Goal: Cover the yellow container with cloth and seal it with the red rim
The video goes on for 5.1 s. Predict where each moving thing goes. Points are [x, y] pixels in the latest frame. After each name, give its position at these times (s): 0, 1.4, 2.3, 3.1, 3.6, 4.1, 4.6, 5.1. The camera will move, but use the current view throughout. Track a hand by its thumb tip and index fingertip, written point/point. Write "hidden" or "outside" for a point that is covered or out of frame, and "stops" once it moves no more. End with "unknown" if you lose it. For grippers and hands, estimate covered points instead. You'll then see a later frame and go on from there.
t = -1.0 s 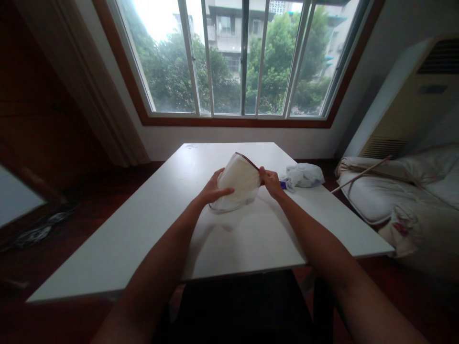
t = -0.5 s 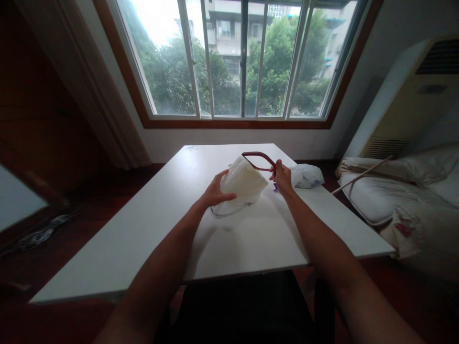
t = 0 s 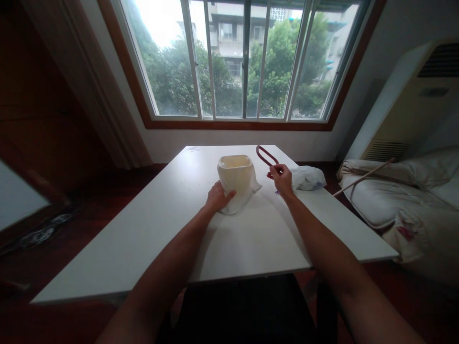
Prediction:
yellow plastic container: hidden [248, 179] [248, 179] [247, 193] [245, 191] [248, 182] stops
red rim: [269, 161] [181, 189] [178, 191] [178, 191] [178, 191] [178, 191] [178, 191] [205, 195]
white plastic bag: hidden [242, 188] [257, 183] [247, 183] [233, 177] [192, 180] [201, 184] [208, 189]
right hand: [271, 166]/[274, 168] [266, 176]/[267, 169] [287, 163]/[284, 168] [247, 186]/[241, 177] [255, 179]/[252, 177] [259, 176]/[258, 170] stops

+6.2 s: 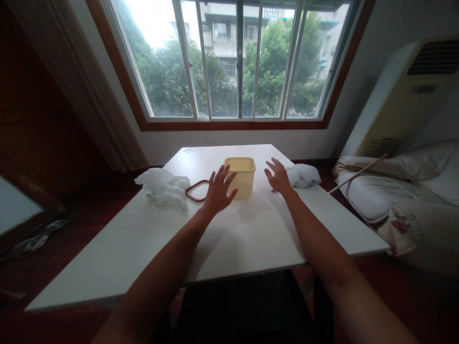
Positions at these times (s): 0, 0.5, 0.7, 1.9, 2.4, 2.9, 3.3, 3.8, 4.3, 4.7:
yellow plastic container: [240, 178] [231, 172] [222, 167] stops
white plastic bag: [302, 176] [300, 175] [293, 171] [241, 199] [241, 198] [240, 195] [238, 193] [235, 202] [237, 201] [243, 189]
left hand: [236, 189]/[236, 173] [232, 188]/[233, 173] [230, 191]/[228, 176] [234, 187]/[236, 187] [237, 193]/[240, 189] [231, 185]/[230, 186] [224, 181]/[225, 181] [237, 193]/[238, 189] [238, 195]/[237, 194] [228, 182]/[227, 183]
right hand: [266, 170]/[266, 163] [291, 176]/[291, 174] [291, 168]/[294, 163] [252, 191]/[243, 184] [246, 188]/[242, 186] [252, 181]/[249, 181] [254, 177]/[252, 178] [246, 188]/[239, 185] [245, 191]/[241, 192] [257, 175]/[255, 176]

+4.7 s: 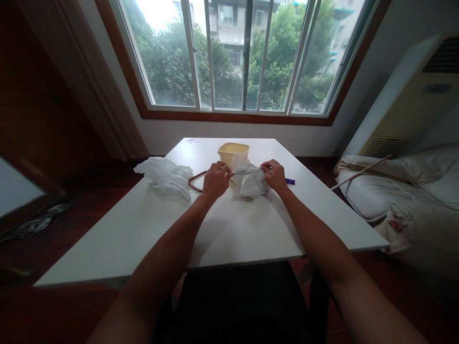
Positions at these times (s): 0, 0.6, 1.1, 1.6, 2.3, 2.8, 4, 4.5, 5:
yellow plastic container: [234, 157] [234, 157] [234, 157] [234, 157] [234, 157] [234, 157] [236, 161] [246, 185] [251, 182]
white plastic bag: [250, 181] [247, 190] [253, 179] [256, 174] [250, 173] [244, 172] [280, 158] [268, 163] [260, 166]
left hand: [232, 174]/[231, 175] [243, 184]/[244, 179] [229, 173]/[227, 173] [214, 171]/[214, 175] [203, 168]/[206, 168] [232, 173]/[227, 178] [231, 163]/[227, 159] [246, 182]/[247, 164] [253, 185]/[251, 180]
right hand: [262, 168]/[260, 169] [251, 184]/[243, 178] [268, 165]/[266, 163] [280, 164]/[278, 163] [288, 159]/[288, 156] [250, 175]/[252, 165] [279, 158]/[283, 153] [272, 159]/[267, 159] [263, 171]/[264, 167]

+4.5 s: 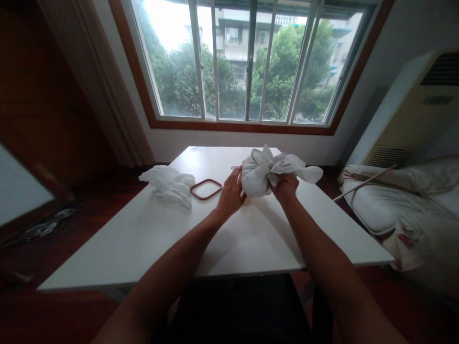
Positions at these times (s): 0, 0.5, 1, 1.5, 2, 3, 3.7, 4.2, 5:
yellow plastic container: [245, 194] [249, 190] [257, 181] [247, 190] stops
white plastic bag: [267, 172] [259, 175] [252, 183] [258, 172] [245, 174] [241, 169] [243, 172] [242, 171] [247, 176]
left hand: [246, 191]/[247, 173] [253, 193]/[250, 189] [256, 196]/[255, 194] [246, 186]/[241, 181] [241, 180]/[236, 166] unknown
right hand: [271, 169]/[266, 168] [262, 180]/[263, 176] [252, 194]/[251, 188] [260, 176]/[267, 161] [254, 183]/[248, 170] [275, 177]/[275, 177] [263, 172]/[259, 167] [283, 169]/[280, 167] [268, 171]/[268, 180]

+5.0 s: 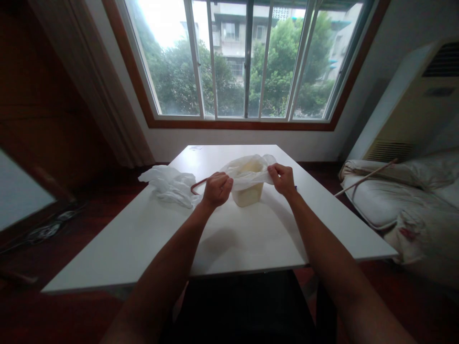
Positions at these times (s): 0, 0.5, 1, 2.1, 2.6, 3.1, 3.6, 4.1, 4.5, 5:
red rim: [202, 186] [202, 186] [202, 186] [202, 186] [202, 186] [202, 186] [200, 188] [206, 179] [211, 152] [239, 168]
white plastic bag: [247, 173] [245, 181] [245, 187] [250, 188] [252, 188] [251, 187] [249, 188] [249, 188] [247, 189] [243, 193]
left hand: [231, 179]/[225, 191] [222, 172]/[221, 179] [246, 190]/[228, 168] [246, 194]/[230, 167] [249, 194]/[237, 174] [230, 183]/[227, 179] [207, 199]/[204, 198] [207, 183]/[206, 185] [209, 168]/[211, 167] [233, 175]/[235, 174]
right hand: [269, 167]/[269, 177] [270, 171]/[272, 179] [254, 185]/[254, 169] [269, 177]/[270, 162] [259, 188]/[255, 177] [264, 180]/[266, 163] [272, 169]/[272, 160] [269, 170]/[266, 162] [265, 172]/[263, 165] [260, 173]/[259, 158]

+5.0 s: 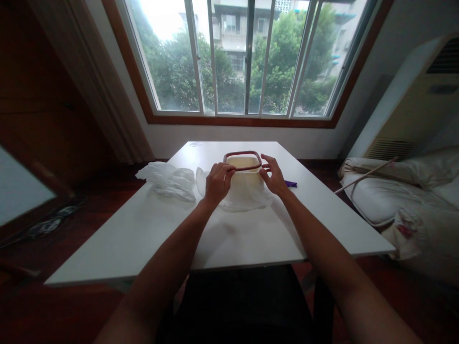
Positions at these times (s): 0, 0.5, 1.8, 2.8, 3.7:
left hand: [234, 171]/[235, 170] [230, 170]/[230, 162] [232, 172]/[232, 169] [237, 178]/[225, 160] unknown
right hand: [261, 169]/[260, 154] [262, 169]/[258, 163] [262, 167]/[257, 166] [265, 164]/[260, 159] [246, 185]/[249, 173]

